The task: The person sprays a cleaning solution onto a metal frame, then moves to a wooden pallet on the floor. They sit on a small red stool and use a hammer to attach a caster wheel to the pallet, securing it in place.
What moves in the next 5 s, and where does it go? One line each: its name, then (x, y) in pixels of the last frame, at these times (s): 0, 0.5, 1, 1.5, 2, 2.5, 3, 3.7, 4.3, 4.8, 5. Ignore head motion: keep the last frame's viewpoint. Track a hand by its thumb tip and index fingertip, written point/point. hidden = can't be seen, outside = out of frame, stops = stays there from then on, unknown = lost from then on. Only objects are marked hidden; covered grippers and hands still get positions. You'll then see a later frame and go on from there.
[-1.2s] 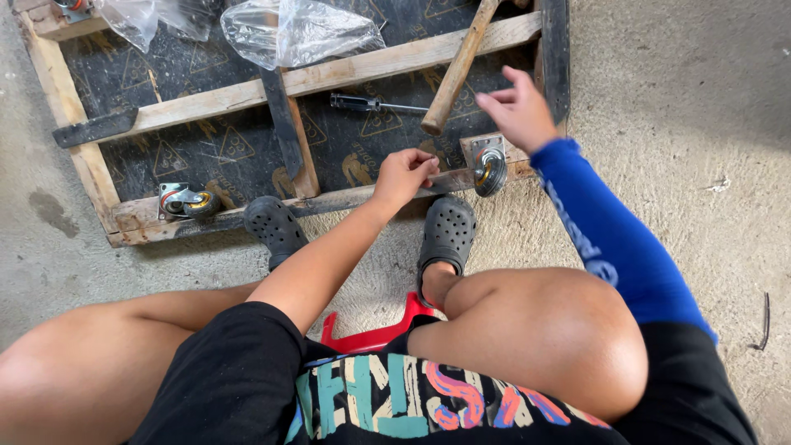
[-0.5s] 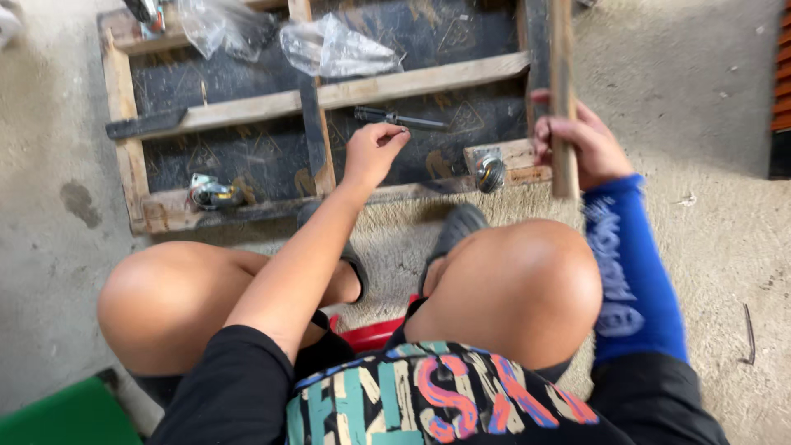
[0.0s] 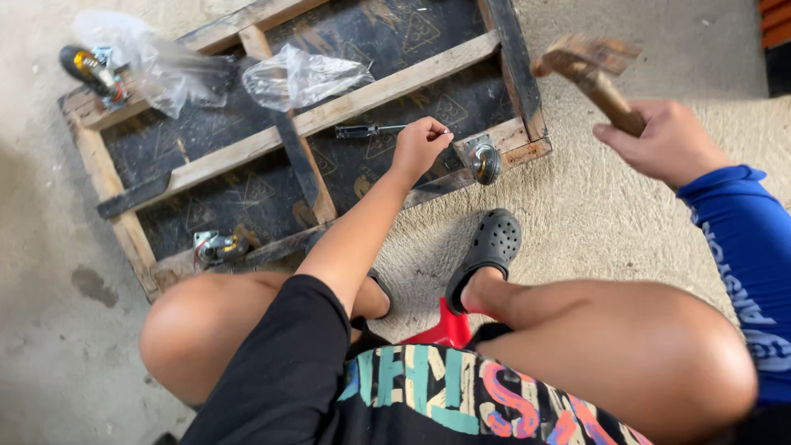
wooden-handled claw hammer: (599, 89) (570, 181) (536, 199) (533, 200) (533, 202) (532, 201) (531, 200) (535, 189) (527, 183) (525, 185) (519, 184)
small metal nail: (446, 131) hidden hidden hidden (483, 154) (486, 158) (485, 157) (486, 161) hidden hidden hidden
left hand: (452, 138)/(446, 135) (450, 193)/(449, 187) (449, 218)/(456, 213) (458, 168)/(456, 164) (480, 152)/(476, 149) (482, 154)/(479, 151) (480, 152)/(478, 148) (484, 159)/(481, 157) stops
right hand: (599, 133)/(624, 146) (562, 200)/(577, 213) (534, 215)/(544, 217) (534, 216)/(543, 221) (535, 221)/(542, 226) (535, 220)/(540, 222) (534, 219)/(540, 225) (531, 206)/(542, 216) (528, 199)/(532, 199) (527, 200)/(528, 185) (526, 201)/(529, 200)

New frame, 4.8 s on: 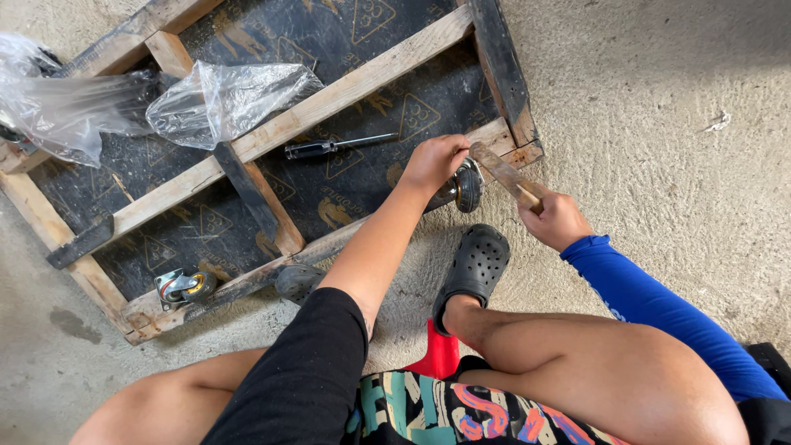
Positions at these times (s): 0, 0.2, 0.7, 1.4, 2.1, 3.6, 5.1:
wooden-handled claw hammer: (517, 185) (511, 182) (513, 179) (526, 177) (544, 173) (524, 173) (527, 177)
left hand: (465, 153)/(466, 146) (463, 153)/(467, 146) (440, 178)/(439, 149) (410, 219)/(406, 193) (414, 216)/(404, 180) (460, 211)/(452, 161) (451, 192)/(455, 160)
right hand: (520, 205)/(521, 184) (518, 204)/(523, 199) (520, 202)/(524, 203) (525, 200)/(537, 205) (537, 197)/(545, 199) (520, 193)/(533, 196) (522, 193)/(524, 182)

